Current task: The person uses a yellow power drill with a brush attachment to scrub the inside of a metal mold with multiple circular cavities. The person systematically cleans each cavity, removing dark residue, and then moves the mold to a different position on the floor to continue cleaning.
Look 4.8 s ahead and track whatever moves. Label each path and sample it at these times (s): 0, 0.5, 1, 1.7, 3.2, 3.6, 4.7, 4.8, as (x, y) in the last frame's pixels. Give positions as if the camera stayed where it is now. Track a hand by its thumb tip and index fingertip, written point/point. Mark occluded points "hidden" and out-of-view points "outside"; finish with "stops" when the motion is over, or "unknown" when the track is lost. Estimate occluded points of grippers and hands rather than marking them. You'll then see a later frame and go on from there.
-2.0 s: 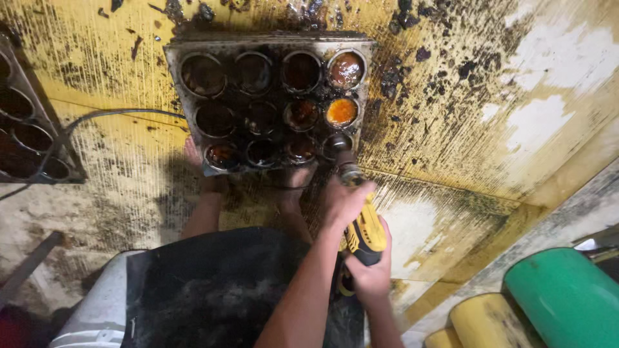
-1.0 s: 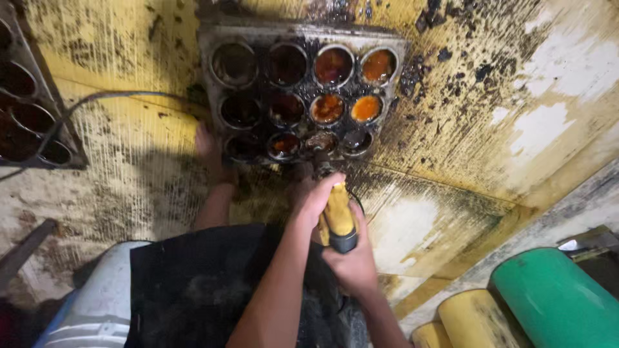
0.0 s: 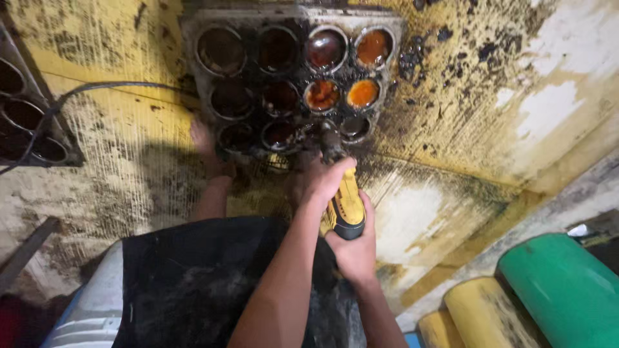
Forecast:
yellow power drill with brush attachment: (344, 195) (342, 199) (346, 188) (339, 190) (347, 199) (330, 207) (318, 191) (318, 191)
left hand: (354, 161)/(338, 155) (348, 160)/(332, 161) (345, 159)/(319, 161) (345, 156)/(323, 150) (348, 168)/(311, 155) (328, 176)/(329, 156) (321, 157)/(318, 166) (320, 153)/(316, 158)
right hand: (333, 229)/(363, 189) (332, 232)/(356, 189) (330, 230)/(355, 187) (327, 233)/(352, 189) (334, 242)/(358, 194) (317, 257)/(359, 207) (302, 235)/(324, 187) (302, 230)/(320, 184)

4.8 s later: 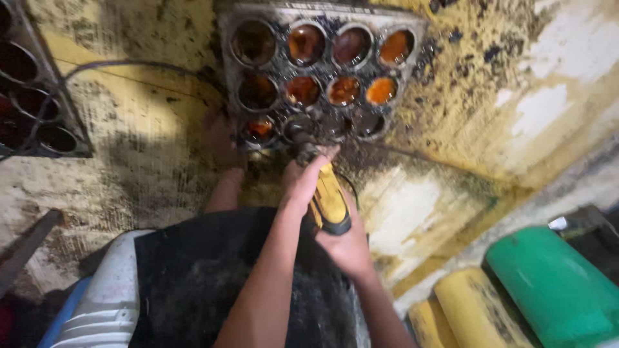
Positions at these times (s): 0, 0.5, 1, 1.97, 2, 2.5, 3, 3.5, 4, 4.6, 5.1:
yellow power drill with brush attachment: (327, 191) (327, 189) (323, 202) (328, 194) (329, 193) (296, 196) (294, 190) (303, 185) (301, 191) (295, 204) (295, 193)
left hand: (329, 155)/(324, 159) (326, 157)/(325, 160) (325, 165)/(323, 166) (330, 158)/(332, 156) (331, 159)/(335, 152) (289, 163)/(294, 164) (297, 158)/(298, 167) (298, 155)/(301, 164) (297, 156)/(296, 166) (295, 167)/(300, 168) (294, 158)/(293, 166)
right hand: (312, 229)/(330, 185) (312, 233)/(333, 186) (312, 242)/(328, 193) (318, 232)/(333, 188) (317, 232)/(334, 189) (289, 240)/(311, 187) (286, 240)/(302, 186) (291, 230)/(309, 184) (287, 238)/(302, 186) (286, 247)/(316, 194) (282, 231)/(308, 183)

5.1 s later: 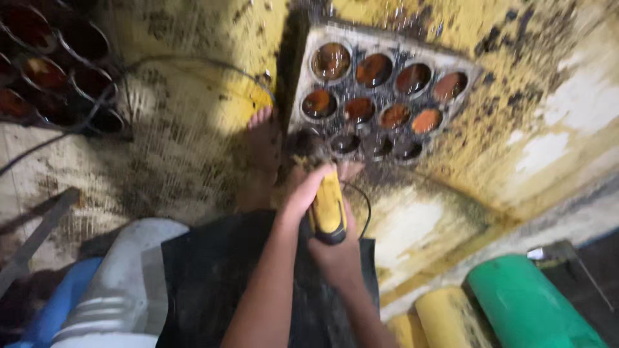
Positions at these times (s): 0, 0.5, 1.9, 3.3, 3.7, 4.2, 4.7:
yellow power drill with brush attachment: (326, 200) (325, 202) (334, 162) (351, 164) (352, 173) (358, 170) (344, 173)
left hand: (328, 166)/(323, 173) (328, 170)/(328, 176) (332, 125)/(329, 143) (357, 133)/(353, 146) (359, 132)/(355, 142) (363, 134)/(352, 147) (357, 135)/(353, 145)
right hand: (313, 235)/(342, 192) (309, 243)/(337, 199) (318, 209)/(336, 160) (334, 209)/(359, 162) (339, 212)/(358, 163) (340, 203)/(363, 158) (332, 207)/(358, 164)

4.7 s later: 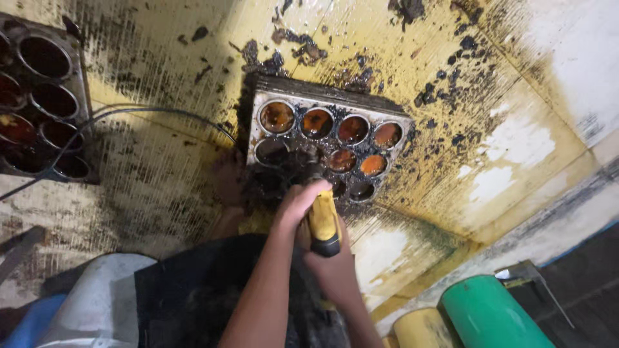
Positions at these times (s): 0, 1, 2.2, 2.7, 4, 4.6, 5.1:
yellow power drill with brush attachment: (321, 214) (304, 217) (373, 215) (364, 214) stops
left hand: (330, 179)/(328, 186) (299, 188)/(303, 190) (373, 181)/(367, 186) (373, 177)/(361, 179) (364, 187)/(355, 196) (364, 176)/(354, 185) (364, 180)/(356, 188)
right hand: (312, 248)/(333, 206) (302, 275)/(330, 217) (362, 252)/(380, 208) (356, 252)/(374, 212) (350, 260)/(365, 216) (357, 245)/(374, 205) (355, 244)/(373, 205)

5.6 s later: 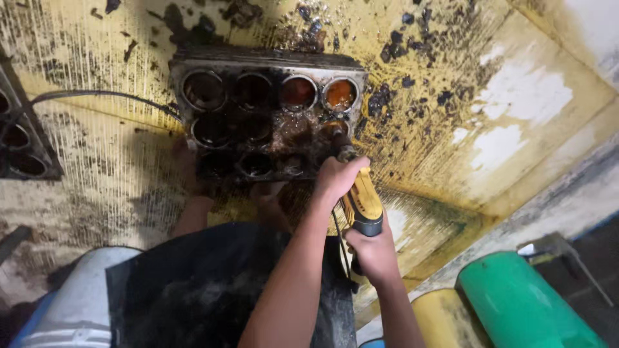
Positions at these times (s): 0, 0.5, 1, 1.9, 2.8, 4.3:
yellow power drill with brush attachment: (361, 193) (368, 189) (369, 190) (367, 190) (384, 177) (362, 174)
left hand: (368, 160)/(356, 173) (374, 153)/(362, 169) (372, 156)/(361, 171) (369, 157)/(357, 173) (366, 142)/(352, 147) (359, 139)/(361, 141)
right hand: (346, 233)/(359, 206) (356, 226)/(360, 219) (361, 225)/(361, 220) (359, 229)/(363, 219) (374, 212)/(386, 196) (356, 211)/(380, 178)

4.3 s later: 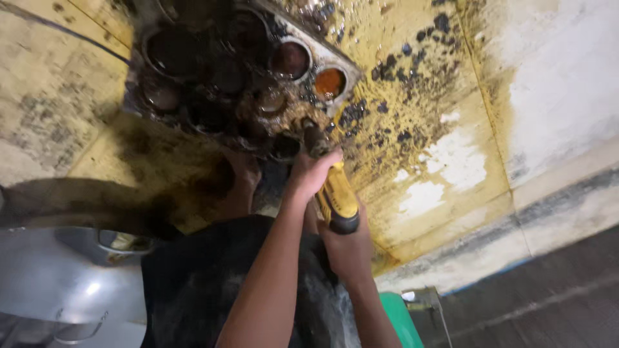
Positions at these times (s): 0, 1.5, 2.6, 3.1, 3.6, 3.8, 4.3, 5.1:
yellow power drill with brush attachment: (336, 189) (336, 182) (338, 186) (367, 168) (365, 163) (368, 160) (367, 157) (376, 150)
left hand: (342, 154)/(338, 158) (337, 143)/(336, 153) (344, 149)/(345, 149) (373, 128)/(360, 147) (366, 127)/(350, 142) (364, 121)/(346, 135) (361, 121)/(347, 129) (373, 117)/(365, 129)
right hand: (324, 222)/(352, 196) (319, 216)/(350, 181) (316, 215)/(345, 187) (349, 201)/(375, 170) (350, 194)/(373, 171) (348, 201)/(367, 182) (345, 201)/(365, 177) (352, 193)/(372, 168)

